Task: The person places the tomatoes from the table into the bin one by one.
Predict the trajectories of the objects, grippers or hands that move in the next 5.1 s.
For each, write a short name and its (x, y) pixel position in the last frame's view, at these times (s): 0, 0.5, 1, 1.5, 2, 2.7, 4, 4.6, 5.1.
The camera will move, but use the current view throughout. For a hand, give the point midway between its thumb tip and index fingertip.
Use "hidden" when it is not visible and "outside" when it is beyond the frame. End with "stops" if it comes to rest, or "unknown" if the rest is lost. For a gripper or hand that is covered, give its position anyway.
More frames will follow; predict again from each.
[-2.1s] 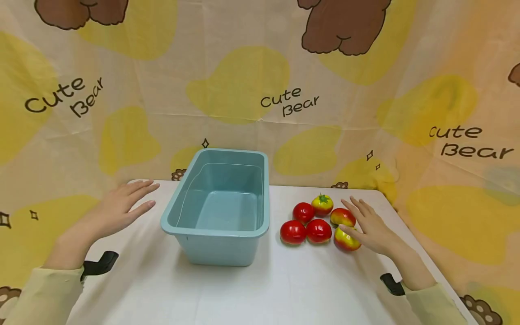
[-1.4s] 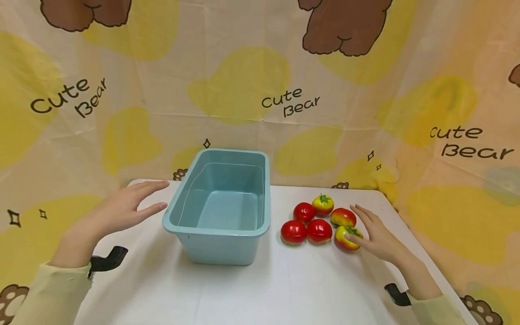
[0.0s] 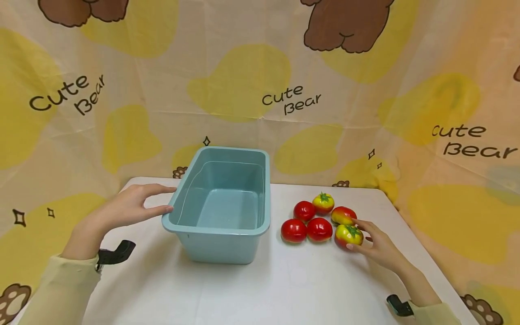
red and yellow tomato: (349, 237) (348, 236) (348, 236) (348, 236) (348, 236) (352, 227) (325, 173) (301, 161) (274, 155)
right hand: (347, 234) (349, 236) (348, 235) (348, 235) (347, 234) (352, 226) (325, 173) (300, 161) (273, 155)

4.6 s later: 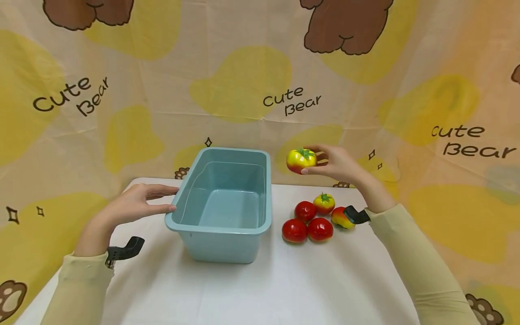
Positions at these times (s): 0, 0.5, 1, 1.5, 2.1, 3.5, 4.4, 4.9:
red and yellow tomato: (301, 161) (276, 155) (251, 155) (232, 161) hidden (206, 224) stops
right hand: (301, 161) (274, 155) (249, 154) (230, 160) (238, 160) (323, 182) (344, 206) (339, 214)

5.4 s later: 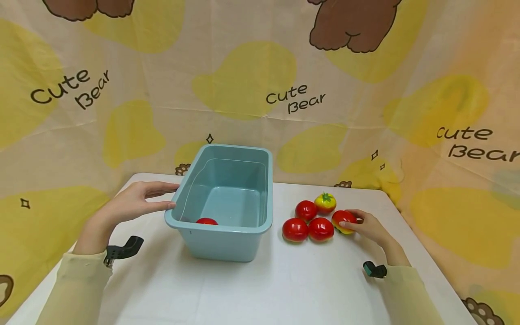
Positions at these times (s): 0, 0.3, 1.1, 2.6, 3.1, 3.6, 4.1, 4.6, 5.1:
red and yellow tomato: (344, 222) (345, 221) (348, 202) (316, 166) (303, 157) (284, 153) (264, 154) (249, 157) (237, 163)
right hand: (341, 218) (342, 217) (344, 198) (313, 163) (299, 154) (279, 151) (258, 151) (242, 154) (230, 157)

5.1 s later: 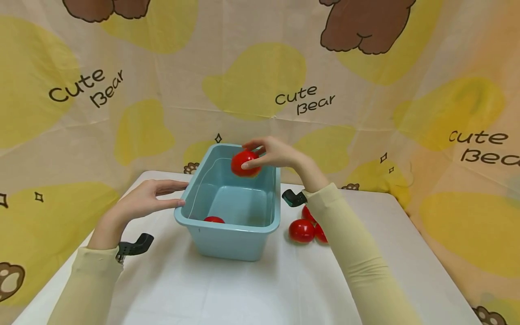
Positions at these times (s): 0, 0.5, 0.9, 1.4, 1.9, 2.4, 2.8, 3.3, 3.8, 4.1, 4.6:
red and yellow tomato: (246, 163) (243, 219) stops
right hand: (240, 157) (252, 158) (269, 161) (288, 170) (303, 180) (315, 193) (325, 201) (332, 212) (328, 221) (327, 223) (327, 226)

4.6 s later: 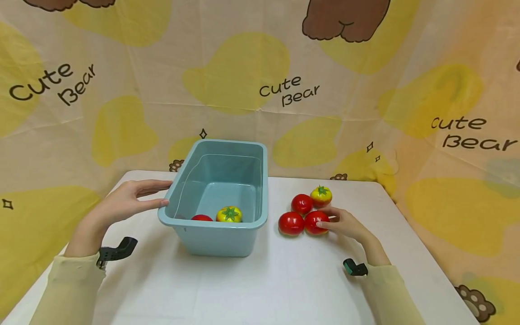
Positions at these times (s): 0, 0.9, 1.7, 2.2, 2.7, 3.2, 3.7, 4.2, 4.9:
red and yellow tomato: (317, 223) (317, 223) (323, 213) (322, 204) (315, 195) (307, 184) (296, 173) (282, 164) (259, 157)
right hand: (315, 218) (315, 219) (322, 210) (321, 199) (315, 189) (307, 179) (297, 169) (283, 159) (260, 152)

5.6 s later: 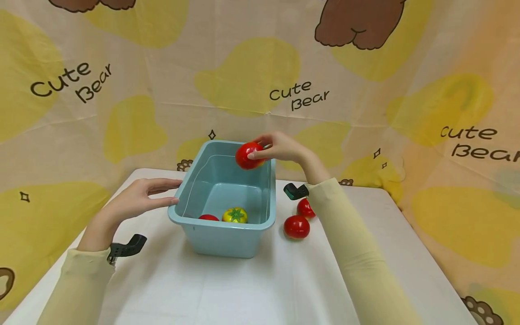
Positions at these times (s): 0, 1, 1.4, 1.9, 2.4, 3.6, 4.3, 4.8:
red and yellow tomato: (250, 156) (262, 189) stops
right hand: (248, 150) (248, 148) (262, 151) (276, 158) (294, 163) (329, 180) (335, 191) (330, 196)

